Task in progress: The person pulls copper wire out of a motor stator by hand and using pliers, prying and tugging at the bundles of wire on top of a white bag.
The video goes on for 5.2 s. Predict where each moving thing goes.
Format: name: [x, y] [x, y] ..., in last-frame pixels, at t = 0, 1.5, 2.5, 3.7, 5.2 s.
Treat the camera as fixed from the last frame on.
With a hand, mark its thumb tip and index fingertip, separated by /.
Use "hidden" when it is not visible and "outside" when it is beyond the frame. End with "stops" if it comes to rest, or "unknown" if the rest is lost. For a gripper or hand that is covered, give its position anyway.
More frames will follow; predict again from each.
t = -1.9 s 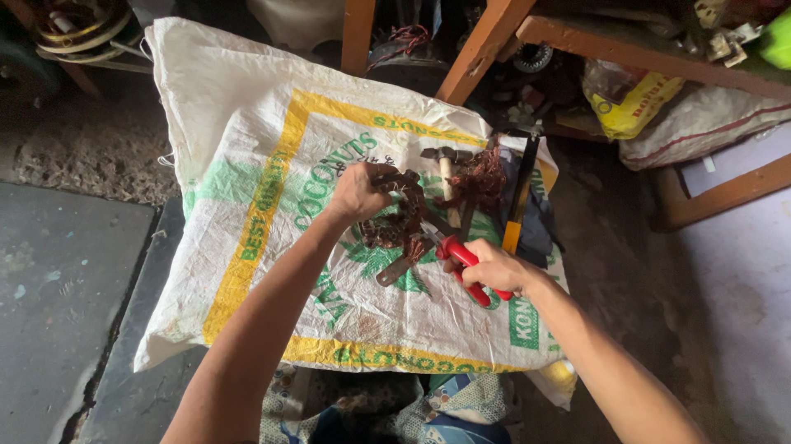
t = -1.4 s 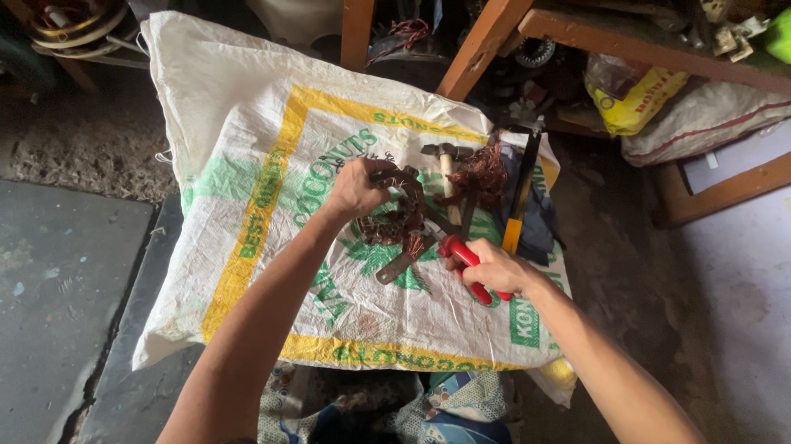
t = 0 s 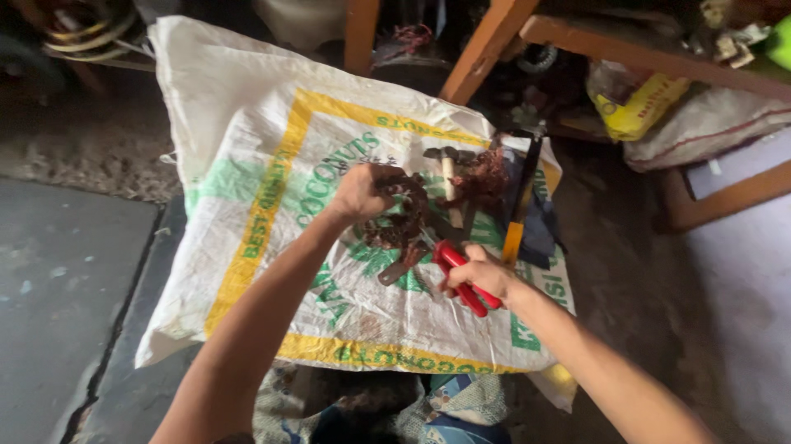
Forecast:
red-handled pliers: [454, 263] [457, 266] [456, 255] [448, 237] [463, 266]
left hand: [396, 194]/[408, 172] [402, 204]/[411, 187] [396, 198]/[402, 185] [369, 191]/[383, 174] [387, 191]/[397, 176]
right hand: [456, 278]/[452, 260] [471, 288]/[472, 275] [457, 272]/[453, 255] [469, 244]/[459, 220] [475, 288]/[464, 273]

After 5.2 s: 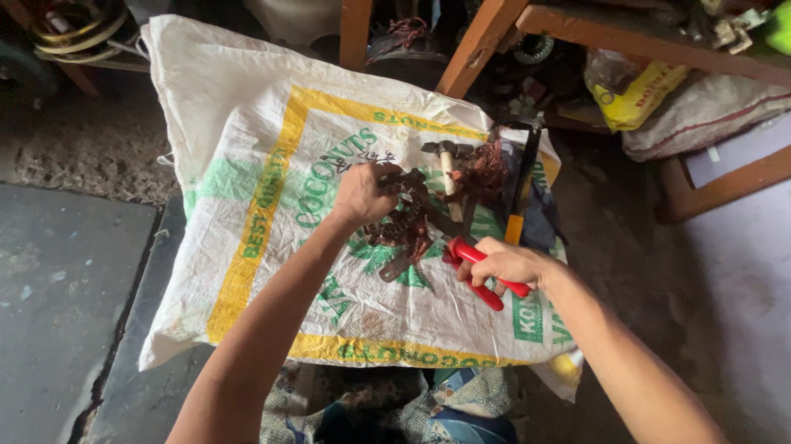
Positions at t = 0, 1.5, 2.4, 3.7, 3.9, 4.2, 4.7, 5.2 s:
motor stator with copper windings: [398, 207] [408, 212] [407, 210] [408, 209] [414, 210] [418, 210] [410, 210] [403, 205]
red-handled pliers: [468, 259] [488, 254] [461, 258] [469, 256] [480, 256] [469, 254] [462, 259] [460, 249]
left hand: [392, 185]/[402, 171] [400, 192]/[404, 182] [401, 194]/[401, 186] [407, 202]/[404, 180] [407, 202]/[406, 176] [409, 202]/[406, 177] [406, 198]/[404, 178] [397, 189]/[401, 179]
right hand: [481, 280]/[470, 266] [510, 286]/[503, 251] [462, 272]/[461, 259] [466, 269]/[471, 266] [476, 272]/[471, 272] [462, 266]/[457, 265] [460, 271]/[457, 267] [451, 269]/[452, 260]

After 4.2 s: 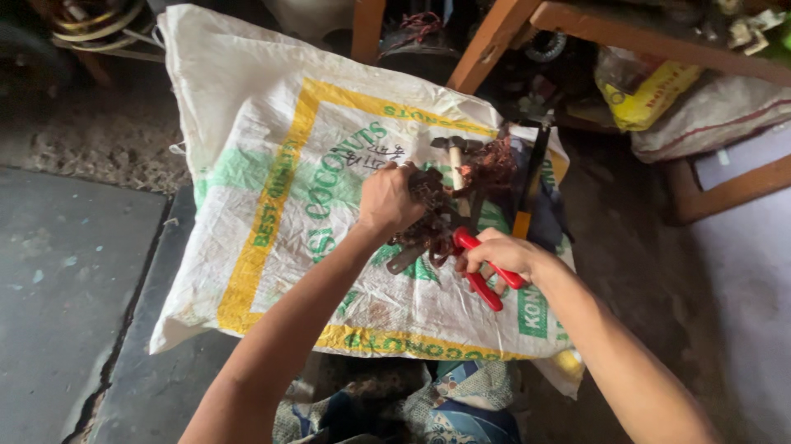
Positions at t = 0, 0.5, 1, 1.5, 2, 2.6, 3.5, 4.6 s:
motor stator with copper windings: [423, 207] [415, 207] [408, 202] [395, 201] [389, 202] [413, 215] [414, 214] [380, 202]
red-handled pliers: [473, 253] [466, 257] [464, 247] [444, 239] [444, 243] [468, 270] [469, 257] [436, 231]
left hand: [414, 199]/[412, 174] [411, 195]/[409, 175] [403, 186]/[406, 176] [383, 188]/[397, 167] [372, 194]/[394, 171] [411, 203]/[423, 184] [413, 197]/[410, 185] [358, 192]/[365, 161]
right hand: [467, 265]/[461, 264] [465, 270]/[461, 266] [455, 267]/[456, 258] [456, 261]/[457, 246] [451, 261]/[458, 239] [465, 289]/[455, 281] [474, 279]/[469, 269] [457, 254]/[457, 227]

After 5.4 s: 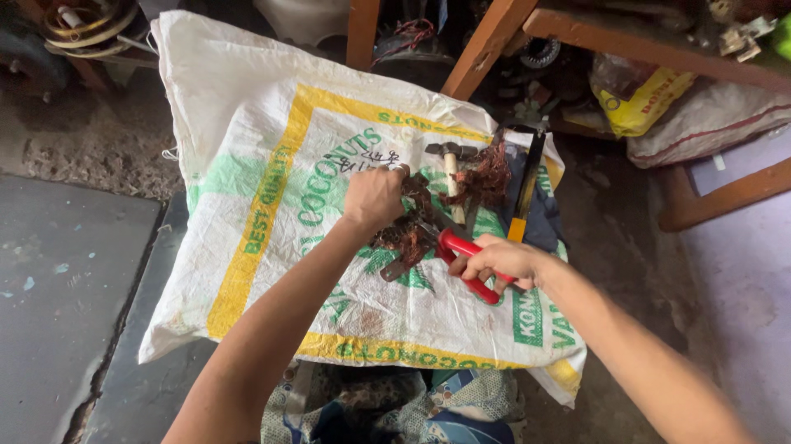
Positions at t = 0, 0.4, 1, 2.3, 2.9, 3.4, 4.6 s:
motor stator with copper windings: [403, 213] [397, 211] [385, 204] [400, 206] [400, 205] [381, 204] [394, 205]
red-handled pliers: [459, 253] [451, 252] [434, 243] [458, 245] [446, 247] [434, 238] [455, 247]
left hand: [385, 194]/[398, 181] [386, 193]/[399, 171] [377, 180]/[393, 168] [388, 189]/[397, 174] [397, 179]/[403, 171] [363, 185]/[373, 165] [384, 187]/[395, 171]
right hand: [465, 273]/[457, 270] [462, 270]/[453, 262] [458, 275]/[458, 247] [460, 264]/[457, 256] [460, 273]/[462, 251] [450, 260]/[451, 230] [461, 263]/[457, 262]

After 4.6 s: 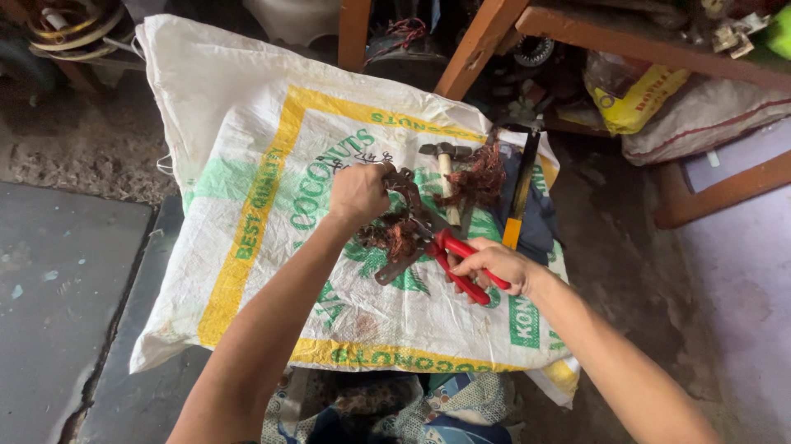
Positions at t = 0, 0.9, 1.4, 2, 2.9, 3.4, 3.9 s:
motor stator with copper windings: [391, 210] [378, 209] [374, 207] [403, 207] stops
red-handled pliers: [452, 253] [434, 241] [438, 237] [473, 267] [461, 247] [466, 256] [455, 250]
left hand: [380, 193]/[391, 176] [360, 188]/[374, 167] [356, 186]/[362, 165] [389, 186]/[383, 171] [384, 188]/[387, 180] [404, 179]/[399, 188] [402, 183]/[399, 188]
right hand: [458, 269]/[454, 268] [453, 263]/[457, 231] [448, 263]/[468, 228] [480, 293]/[482, 267] [459, 278]/[450, 255] [477, 289]/[458, 273] [460, 278]/[452, 263]

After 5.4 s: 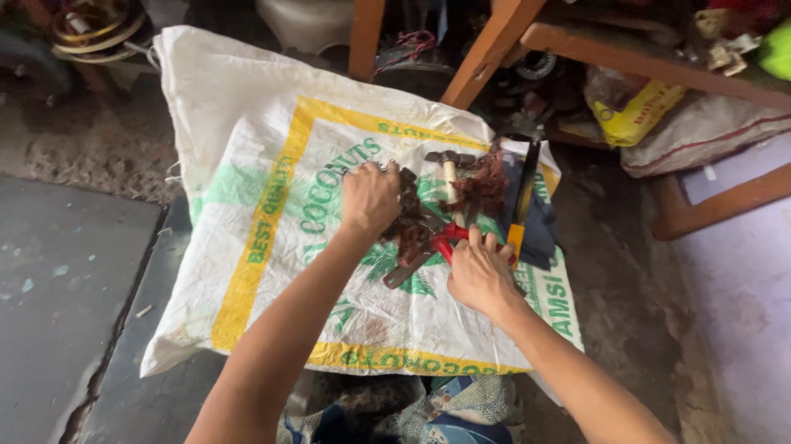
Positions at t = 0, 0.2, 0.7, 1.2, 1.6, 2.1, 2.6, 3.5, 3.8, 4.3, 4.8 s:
red-handled pliers: [450, 239] [441, 241] [447, 278] [465, 276] [445, 253] [441, 257] [465, 276] [424, 265] [440, 268] [443, 275] [473, 278]
left hand: [382, 185]/[384, 164] [382, 187]/[383, 168] [380, 187]/[380, 172] [378, 197]/[377, 177] [379, 197]/[380, 175] [384, 192]/[384, 179] [386, 193]/[387, 174] [391, 188]/[380, 178] [393, 191]/[382, 179] [388, 195]/[382, 189] [424, 216]/[421, 178]
right hand: [458, 279]/[467, 260] [463, 281]/[462, 265] [447, 300]/[443, 295] [459, 303]/[454, 293] [469, 287]/[471, 282] [453, 285]/[452, 281] [468, 302]/[464, 300] [420, 280]/[418, 279] [440, 285]/[432, 278] [444, 288]/[439, 284] [475, 310]/[466, 295]

